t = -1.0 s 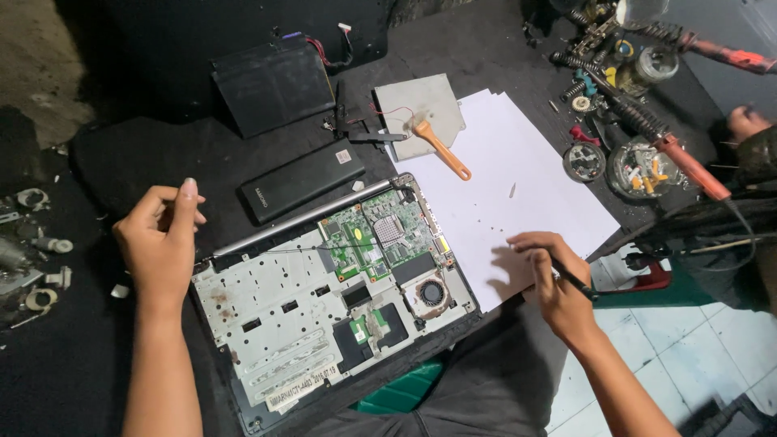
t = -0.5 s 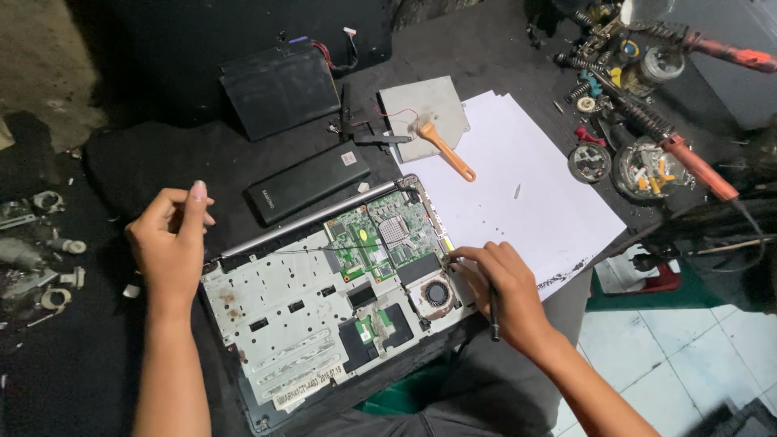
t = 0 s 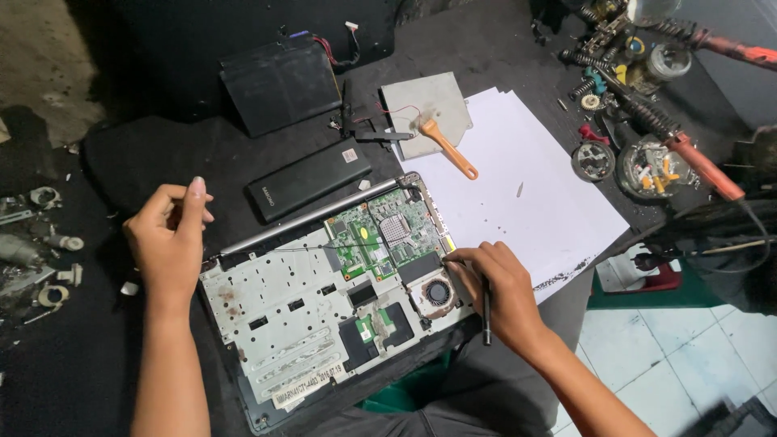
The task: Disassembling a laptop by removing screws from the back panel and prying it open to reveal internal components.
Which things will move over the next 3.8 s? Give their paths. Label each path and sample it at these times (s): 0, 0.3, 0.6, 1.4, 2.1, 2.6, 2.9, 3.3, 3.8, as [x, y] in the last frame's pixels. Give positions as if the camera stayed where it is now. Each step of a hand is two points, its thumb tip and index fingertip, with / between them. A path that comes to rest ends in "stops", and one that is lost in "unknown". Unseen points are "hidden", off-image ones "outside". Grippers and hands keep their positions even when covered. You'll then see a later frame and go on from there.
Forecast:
black precision screwdriver: [487, 311] [488, 308] [489, 297] [489, 298] [457, 332] [582, 227] [588, 210] [579, 240] [472, 151]
silver laptop cooling fan: [435, 294] [435, 294] [435, 294] [435, 294] [436, 296] [558, 196] [569, 192] [573, 186] [573, 186]
right hand: [453, 266]/[446, 259] [452, 267]/[447, 258] [457, 261]/[447, 259] [461, 263]/[445, 258] [451, 320]/[427, 269] [546, 222]/[564, 179] [561, 214]/[584, 175] [542, 227]/[507, 229] [456, 146]/[450, 129]

